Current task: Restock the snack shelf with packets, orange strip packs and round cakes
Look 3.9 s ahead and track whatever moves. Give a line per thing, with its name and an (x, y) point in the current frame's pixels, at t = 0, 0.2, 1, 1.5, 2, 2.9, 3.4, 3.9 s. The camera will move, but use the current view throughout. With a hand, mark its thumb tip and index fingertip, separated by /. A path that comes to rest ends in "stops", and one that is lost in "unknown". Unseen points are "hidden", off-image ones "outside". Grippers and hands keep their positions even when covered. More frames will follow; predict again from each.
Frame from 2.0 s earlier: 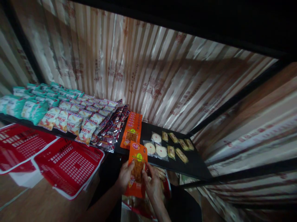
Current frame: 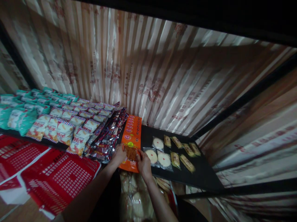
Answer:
left hand: (124, 149)/(123, 144) (124, 148)/(124, 144) (128, 148)/(129, 142) (137, 144)/(138, 137) stops
right hand: (138, 154)/(137, 149) (138, 152)/(137, 148) (138, 151)/(138, 148) (138, 151)/(138, 148) (138, 152)/(137, 148) (137, 153)/(137, 148) (137, 142)/(138, 139) (141, 137)/(141, 135)

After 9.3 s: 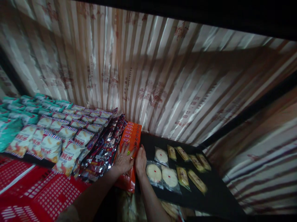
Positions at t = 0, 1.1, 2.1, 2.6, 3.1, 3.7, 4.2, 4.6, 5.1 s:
orange snack strip pack: (127, 176) (122, 164) stops
wrapped round white cake: (154, 173) (162, 176) (173, 218) (170, 221) (167, 204) (163, 189) (165, 180) (160, 163) (154, 145)
left hand: (132, 159)/(135, 147) (157, 182)/(159, 172) (162, 216)/(164, 205) (162, 202)/(162, 203) (157, 186)/(158, 191) (153, 183)/(153, 184) unknown
right hand: (142, 148)/(141, 145) (163, 175)/(159, 166) (173, 212)/(164, 199) (174, 214)/(165, 199) (173, 204)/(168, 190) (168, 194)/(165, 186) (170, 177)/(167, 169) (164, 164)/(162, 160) (156, 148)/(155, 146)

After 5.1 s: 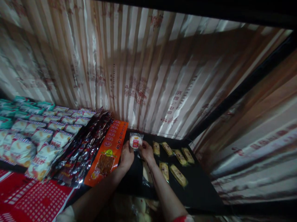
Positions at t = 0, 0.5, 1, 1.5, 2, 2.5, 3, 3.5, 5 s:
wrapped round white cake: (136, 142) (134, 135) (134, 133) (133, 132) (133, 132) (132, 130) stops
wrapped round white cake: hidden hidden hidden hidden hidden (144, 156) (135, 165) (136, 180) (133, 180)
left hand: (131, 149)/(130, 141) (133, 146)/(133, 138) (133, 143)/(133, 136) (134, 141)/(133, 134) (134, 142)/(133, 136) (143, 163)/(144, 152) (136, 177)/(137, 165) (134, 193)/(136, 179) (126, 176)/(129, 178)
right hand: (139, 145)/(138, 143) (136, 136)/(136, 135) (136, 134)/(136, 134) (136, 133)/(136, 133) (138, 135)/(138, 133) (146, 151)/(143, 148) (140, 170)/(137, 161) (147, 180)/(145, 170) (137, 186)/(135, 179)

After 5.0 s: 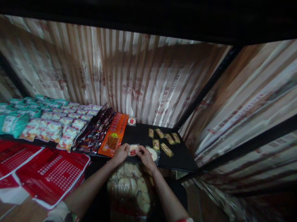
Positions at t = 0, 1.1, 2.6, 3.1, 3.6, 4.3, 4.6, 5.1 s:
wrapped round white cake: (134, 150) (134, 145) (132, 126) stops
wrapped round white cake: (152, 155) (152, 155) hidden hidden hidden (152, 155) (150, 156) (144, 160)
left hand: (128, 147)/(130, 149) (129, 142)/(130, 142) (132, 134)/(132, 128) (133, 131)/(132, 125) (132, 131)/(132, 125) (150, 153)/(153, 146) (151, 163)/(154, 156) (141, 165)/(145, 159)
right hand: (136, 151)/(135, 148) (137, 144)/(137, 146) (136, 126)/(135, 126) (135, 124)/(136, 124) (136, 124)/(136, 124) (154, 146)/(152, 142) (155, 156)/(154, 153) (149, 160)/(146, 157)

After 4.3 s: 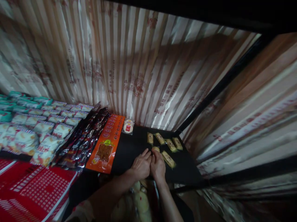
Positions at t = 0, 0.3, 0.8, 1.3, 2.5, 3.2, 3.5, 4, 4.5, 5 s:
wrapped round white cake: (151, 164) (149, 167) (142, 175) (136, 170) (132, 160) (131, 149) (130, 144) (129, 138) (129, 131) (129, 129)
left hand: (150, 165)/(153, 156) (150, 178)/(153, 168) (138, 182)/(144, 173) (133, 172)/(136, 169) (129, 159)/(130, 159) (125, 151)/(125, 147) (125, 151)/(124, 143) (126, 148)/(128, 138) (126, 142)/(128, 133) (126, 140)/(128, 133)
right hand: (154, 156)/(151, 151) (155, 168)/(153, 163) (148, 175)/(145, 169) (139, 172)/(138, 165) (135, 161)/(135, 159) (133, 148)/(134, 148) (133, 144)/(133, 143) (132, 137)/(132, 137) (132, 132)/(131, 131) (132, 131)/(133, 129)

